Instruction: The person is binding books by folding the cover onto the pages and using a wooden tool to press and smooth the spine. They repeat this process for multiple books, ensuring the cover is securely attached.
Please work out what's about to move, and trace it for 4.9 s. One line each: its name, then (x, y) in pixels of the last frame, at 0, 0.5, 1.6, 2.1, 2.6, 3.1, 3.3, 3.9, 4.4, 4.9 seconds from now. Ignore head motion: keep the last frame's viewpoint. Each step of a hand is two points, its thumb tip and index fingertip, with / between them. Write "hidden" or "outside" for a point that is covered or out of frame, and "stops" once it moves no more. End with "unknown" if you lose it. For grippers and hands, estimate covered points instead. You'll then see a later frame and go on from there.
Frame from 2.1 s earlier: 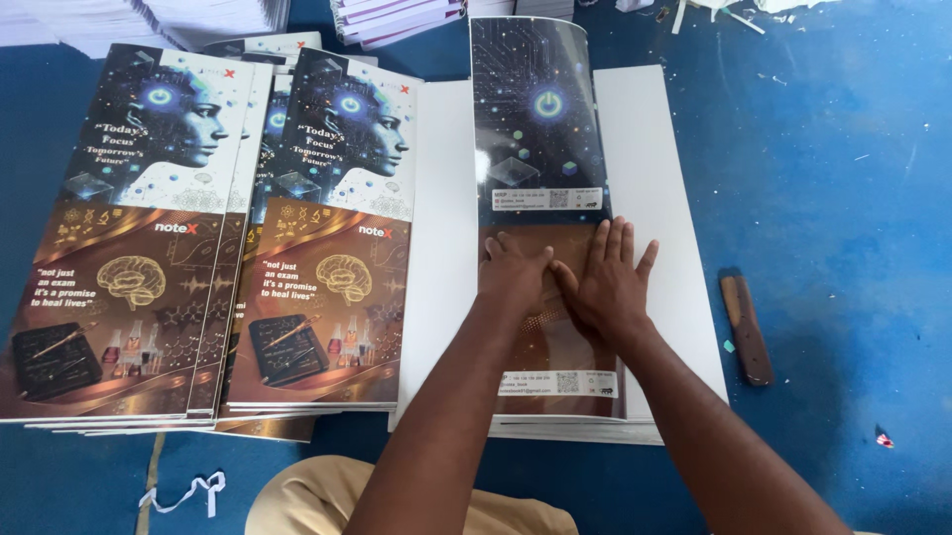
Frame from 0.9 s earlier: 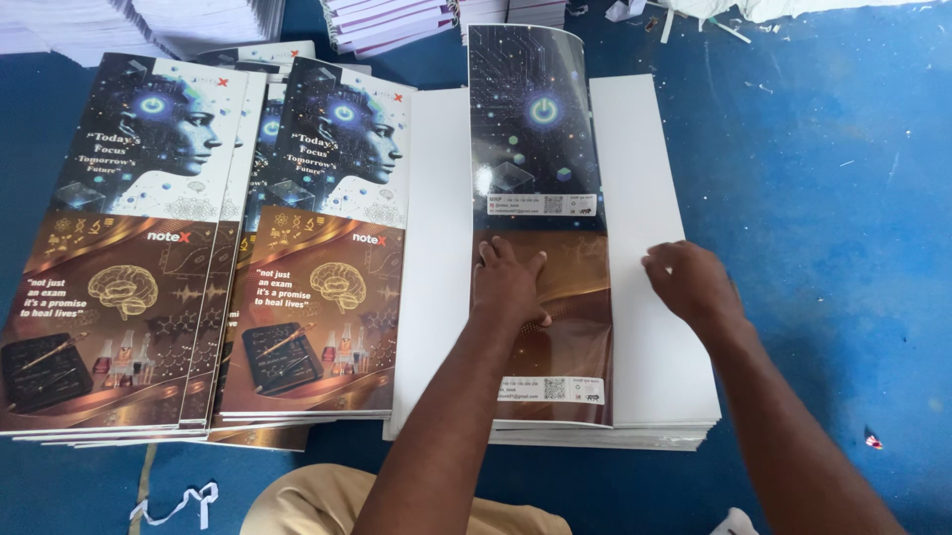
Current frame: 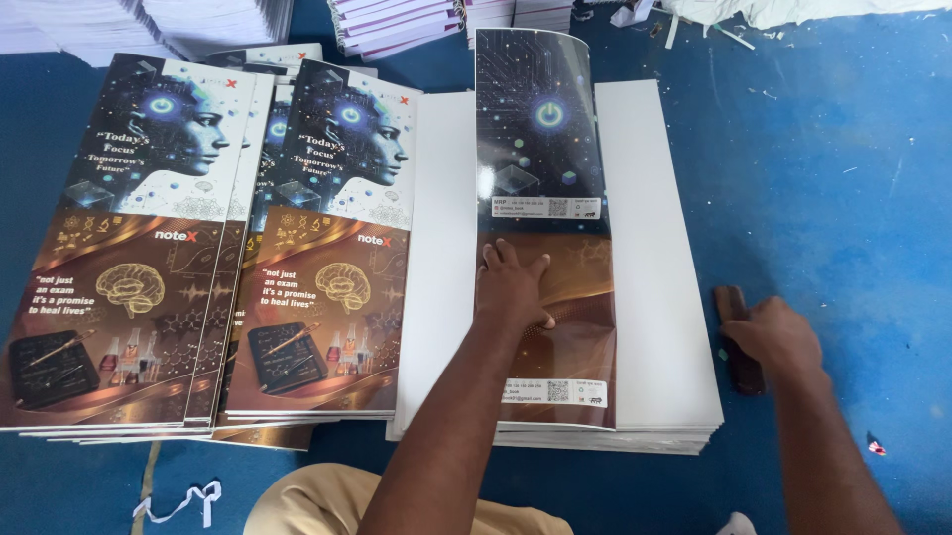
wooden pressing tool: (738, 337) (640, 275) (600, 276) (598, 236) (595, 214) (593, 190) (591, 186) (591, 166) (589, 146) (591, 133)
right hand: (727, 331)/(747, 328) (653, 279)/(637, 258) (614, 279)/(597, 255) (609, 240)/(596, 221) (606, 221)/(597, 197) (604, 199)/(596, 178) (604, 192)/(597, 171) (603, 176)/(599, 152) (600, 159)/(599, 137) (599, 144)/(600, 123)

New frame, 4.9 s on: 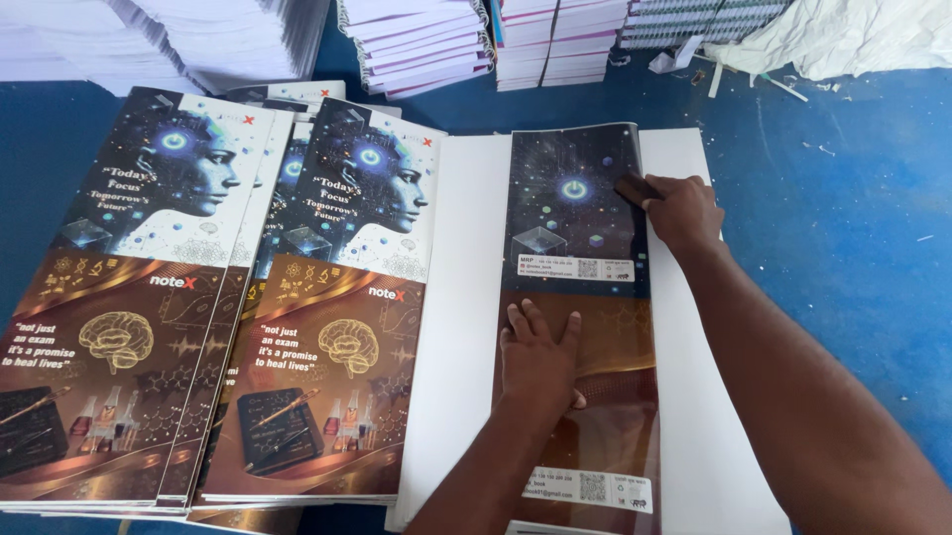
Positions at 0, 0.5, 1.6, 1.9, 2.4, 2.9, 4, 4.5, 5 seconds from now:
wooden pressing tool: (643, 195) (641, 181) (648, 147) (645, 161) (637, 192) (635, 213) (638, 249) (641, 275) (642, 280)
right hand: (647, 203)/(649, 180) (643, 191)/(646, 168) (646, 157)/(656, 135) (644, 172)/(648, 152) (638, 204)/(645, 178) (639, 225)/(642, 195) (643, 260)/(643, 229) (646, 287)/(644, 254) (648, 294)/(643, 260)

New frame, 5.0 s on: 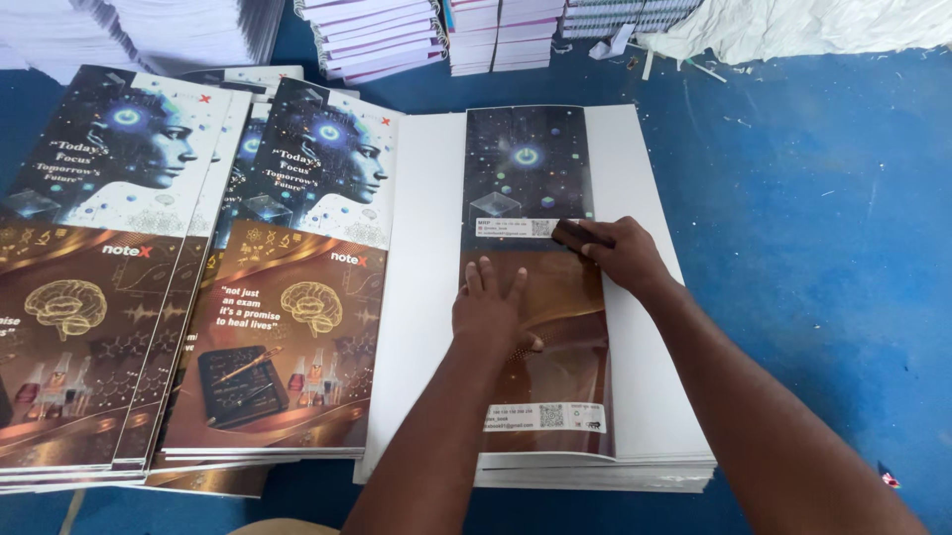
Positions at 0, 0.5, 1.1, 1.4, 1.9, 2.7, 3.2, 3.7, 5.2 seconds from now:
wooden pressing tool: (582, 239) (580, 237) (587, 267) (588, 271) (590, 290) (593, 340) (595, 364) (598, 381) (623, 441)
left hand: (542, 351)/(522, 266) (548, 344)/(519, 262) (539, 339)/(519, 260) (526, 348)/(520, 258) stops
right hand: (587, 252)/(582, 222) (590, 244)/(581, 219) (595, 267)/(585, 241) (595, 267)/(586, 242) (597, 282)/(587, 255) (602, 323)/(589, 300) (606, 341)/(587, 320) (609, 357)/(588, 338) (622, 409)/(598, 398)

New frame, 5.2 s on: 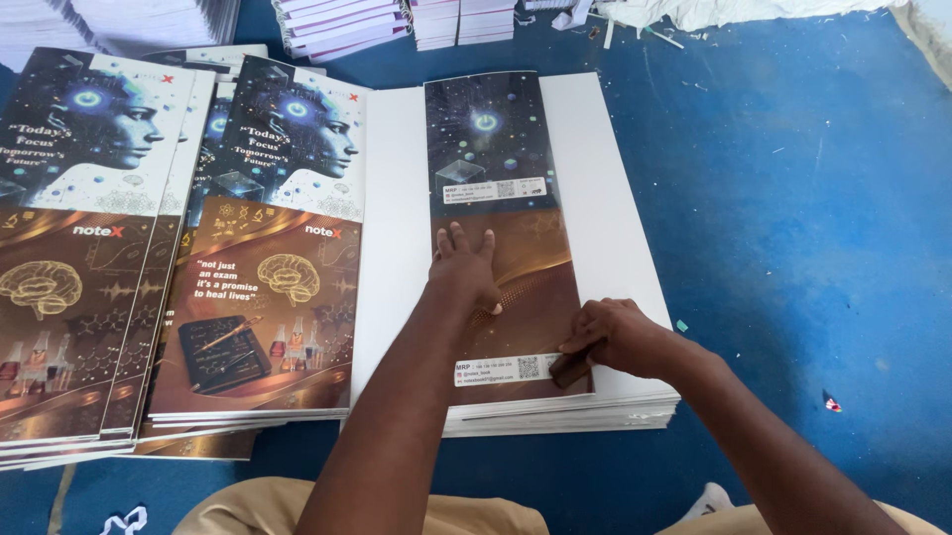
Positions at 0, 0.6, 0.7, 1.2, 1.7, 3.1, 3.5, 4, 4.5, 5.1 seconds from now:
wooden pressing tool: (574, 364) (579, 366) (579, 366) (581, 340) (670, 268) (660, 264) stops
right hand: (589, 361)/(566, 353) (595, 366)/(569, 358) (594, 364)/(569, 360) (600, 350)/(576, 338) (682, 260)/(684, 233) (597, 253)/(604, 222) (573, 274)/(585, 246) (559, 271)/(579, 250) (563, 270)/(565, 263) (561, 268)/(561, 268)

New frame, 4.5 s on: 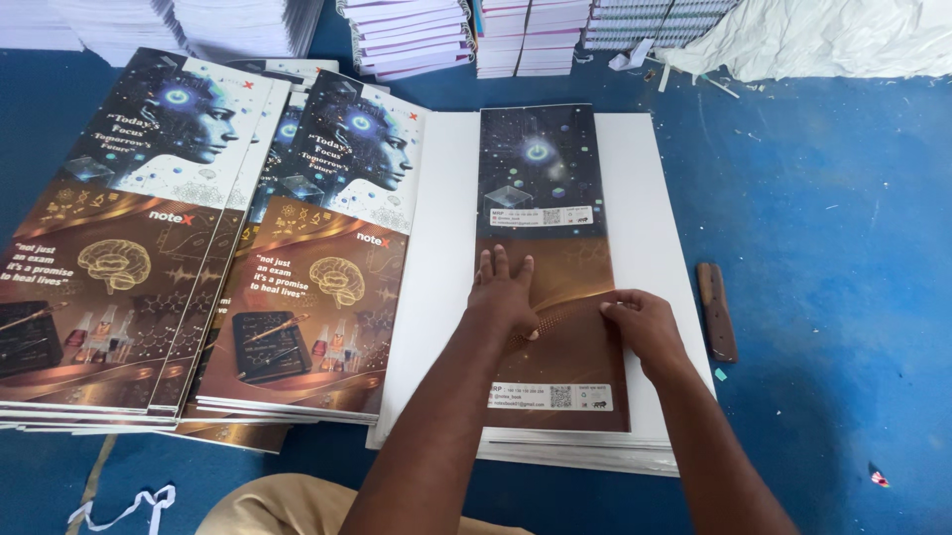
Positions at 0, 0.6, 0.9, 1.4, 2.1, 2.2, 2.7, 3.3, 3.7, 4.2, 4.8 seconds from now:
notebook with blue and brown cover: (543, 239) (544, 239) (543, 237) (546, 226) (526, 224) (523, 220) (497, 200) (432, 209) (372, 191) (326, 191) (329, 205)
left hand: (531, 336)/(528, 253) (532, 332)/(527, 255) (540, 322)/(530, 264) (627, 253)/(558, 249) (577, 226)/(554, 228) (569, 222)/(552, 229) (504, 221)/(500, 209) (431, 200)/(413, 133) (336, 178)/(325, 114) (269, 210)/(254, 158) (268, 232)/(264, 178)
right hand: (605, 303)/(606, 296) (604, 301)/(603, 300) (603, 298)/(603, 297) (604, 280)/(603, 274) (589, 304)/(584, 286) (583, 310)/(585, 296) (578, 319)/(584, 303) stops

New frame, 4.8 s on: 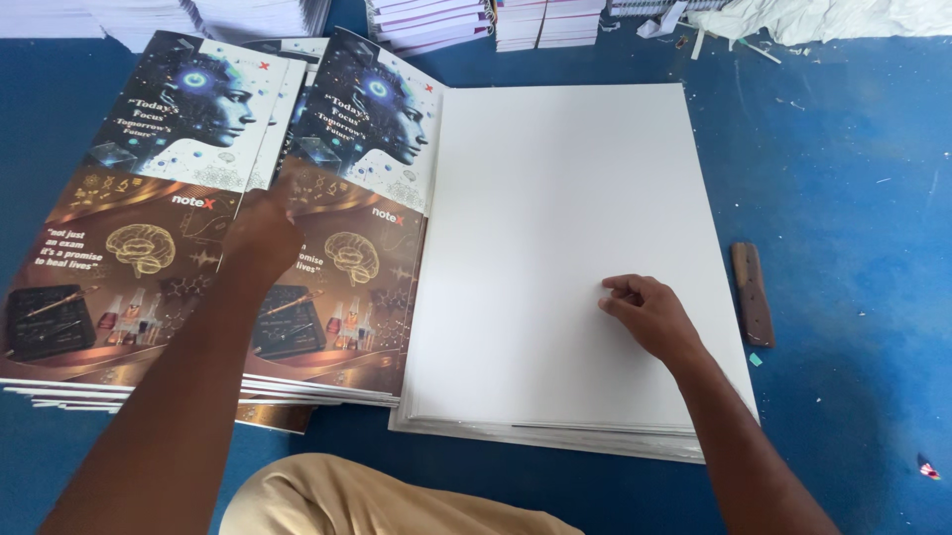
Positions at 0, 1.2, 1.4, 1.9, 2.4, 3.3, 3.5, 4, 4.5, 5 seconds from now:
left hand: (292, 223)/(287, 168) (448, 250)/(439, 218) (478, 270)/(467, 234) (490, 314)/(478, 250) (490, 314)/(477, 251) (489, 311)/(481, 248) (488, 312)/(480, 250) (490, 309)/(481, 247) (488, 307)/(478, 254) (450, 261)/(428, 244)
right hand: (604, 303)/(608, 289) (604, 304)/(607, 289) (605, 304)/(607, 290) (620, 305)/(610, 289) (664, 292)/(668, 274) (675, 295)/(734, 282) (683, 294)/(737, 281) (723, 273)/(742, 254) (733, 266)/(751, 240) (737, 271)/(748, 249)

